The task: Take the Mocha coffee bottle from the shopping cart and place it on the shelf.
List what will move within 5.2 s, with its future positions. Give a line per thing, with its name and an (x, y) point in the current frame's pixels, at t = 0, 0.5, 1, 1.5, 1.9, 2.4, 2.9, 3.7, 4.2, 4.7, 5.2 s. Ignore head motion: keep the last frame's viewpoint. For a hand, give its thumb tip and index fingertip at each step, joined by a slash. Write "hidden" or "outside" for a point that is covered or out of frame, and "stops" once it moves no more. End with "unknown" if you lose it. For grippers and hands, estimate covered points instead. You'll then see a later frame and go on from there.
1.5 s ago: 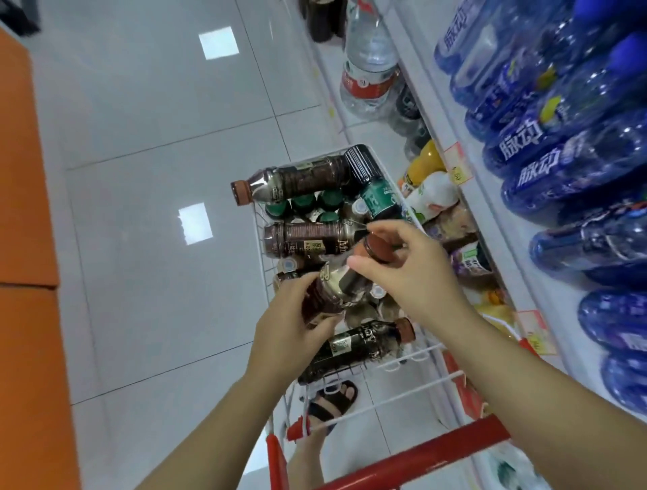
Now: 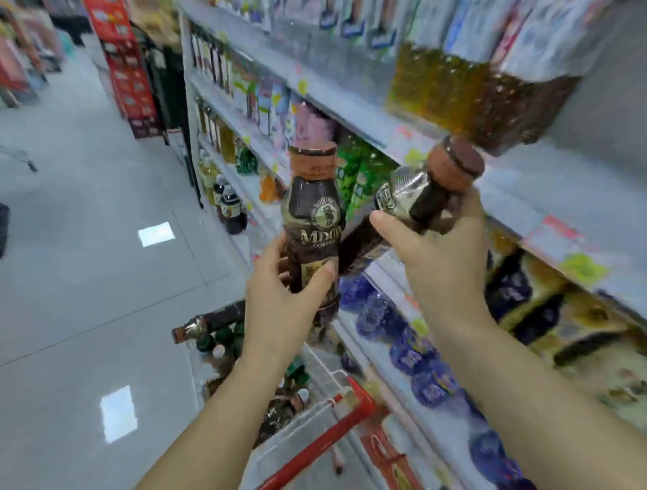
dark Mocha coffee bottle with brown cap: (312, 234) hidden outside outside outside outside hidden hidden hidden hidden hidden
dark Mocha coffee bottle with brown cap: (212, 322) (212, 322) (212, 322) (212, 322) (212, 322) (212, 322) (212, 322) (219, 316) (217, 325) (278, 332) (315, 355)
dark Mocha coffee bottle with brown cap: (238, 377) (238, 377) (238, 377) (238, 377) (238, 377) (238, 377) (238, 377) (238, 377) (238, 377) (238, 377) (257, 370)

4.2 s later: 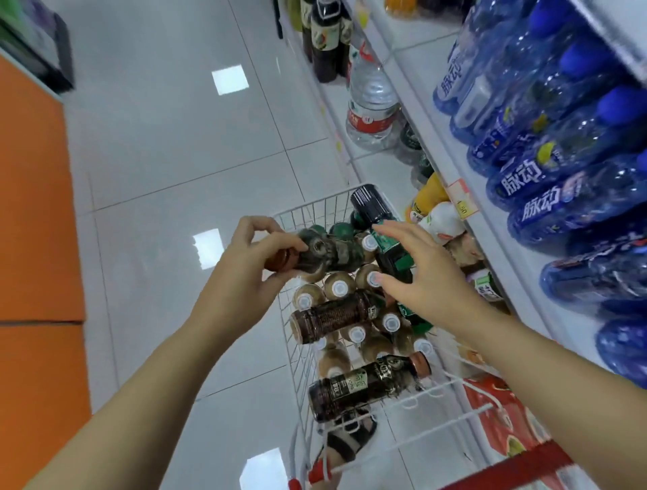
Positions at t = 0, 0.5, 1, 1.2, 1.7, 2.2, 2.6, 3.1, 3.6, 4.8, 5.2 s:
dark Mocha coffee bottle with brown cap: (318, 254) (444, 300) (486, 336) (551, 355) hidden hidden hidden hidden hidden hidden hidden
dark Mocha coffee bottle with brown cap: (339, 315) (339, 315) (361, 308) (381, 321) hidden hidden hidden hidden hidden hidden hidden
left hand: (292, 269)/(307, 246) (371, 273)/(384, 223) (337, 332)/(339, 292) (362, 354)/(358, 309) unknown
right hand: (373, 271)/(368, 220) (428, 336)/(429, 280) (453, 352)/(474, 324) (494, 365)/(520, 330) unknown

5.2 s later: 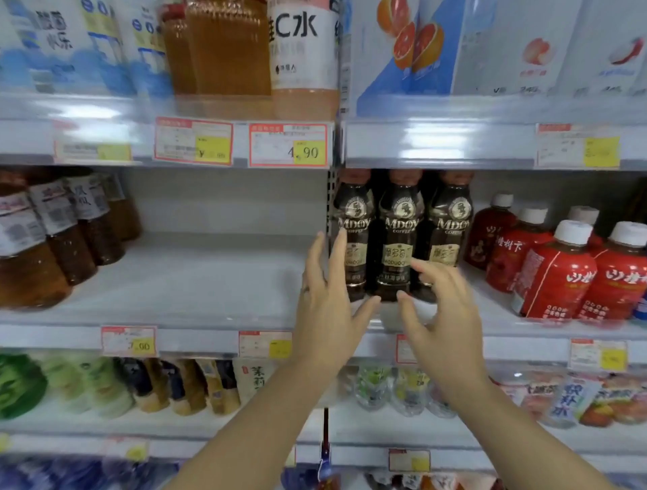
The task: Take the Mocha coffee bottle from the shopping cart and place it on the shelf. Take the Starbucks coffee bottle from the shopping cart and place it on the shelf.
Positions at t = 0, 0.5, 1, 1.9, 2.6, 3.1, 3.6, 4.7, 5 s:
dark Mocha coffee bottle with brown cap: outside outside outside outside outside outside outside (532, 261) (499, 253)
Starbucks coffee bottle with green cap: outside outside outside outside outside outside outside (300, 250) (291, 249)
left hand: (382, 290)/(345, 223) outside outside outside outside outside outside (330, 263)/(297, 221) (319, 244)/(284, 214)
right hand: (402, 288)/(408, 257) outside outside outside outside outside outside (486, 281)/(528, 244) (469, 257)/(504, 229)

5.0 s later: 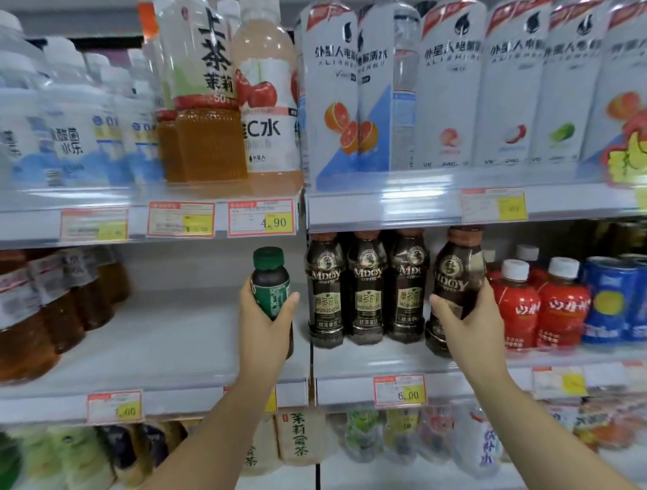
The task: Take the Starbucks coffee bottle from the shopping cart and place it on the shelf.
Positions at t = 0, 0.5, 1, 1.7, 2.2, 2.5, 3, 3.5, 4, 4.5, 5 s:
Starbucks coffee bottle with green cap: (271, 301) (272, 304) (273, 283) (285, 275) hidden hidden hidden hidden hidden hidden hidden
left hand: (296, 294)/(264, 269) (291, 328)/(269, 286) (278, 312)/(270, 282) (287, 308)/(279, 274) outside outside outside outside outside outside outside
right hand: (430, 296)/(458, 269) (336, 348)/(325, 323) (297, 377)/(296, 362) (299, 377)/(298, 360) outside outside outside outside outside outside outside

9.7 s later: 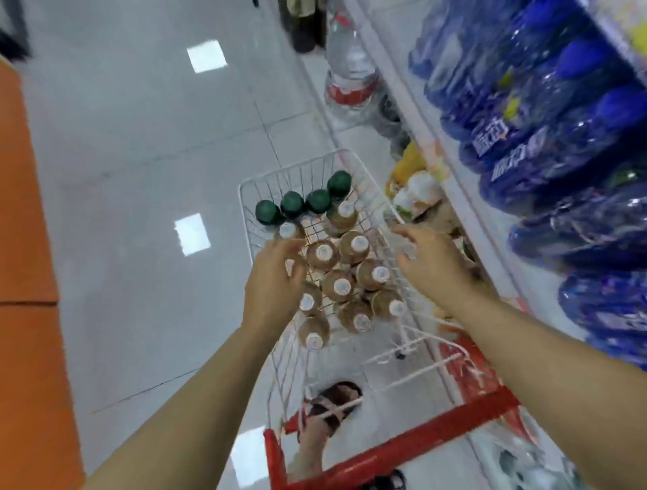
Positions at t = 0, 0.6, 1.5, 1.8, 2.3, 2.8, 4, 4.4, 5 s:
Starbucks coffee bottle with green cap: (292, 206) (297, 204) (361, 185) hidden hidden hidden hidden hidden hidden
Starbucks coffee bottle with green cap: (268, 214) (272, 204) (486, 173) hidden hidden hidden hidden hidden hidden
left hand: (297, 259)/(306, 241) (301, 207)/(289, 187) (373, 204)/(369, 143) unknown
right hand: (397, 248)/(393, 224) (399, 247)/(390, 224) (369, 244)/(383, 166) unknown

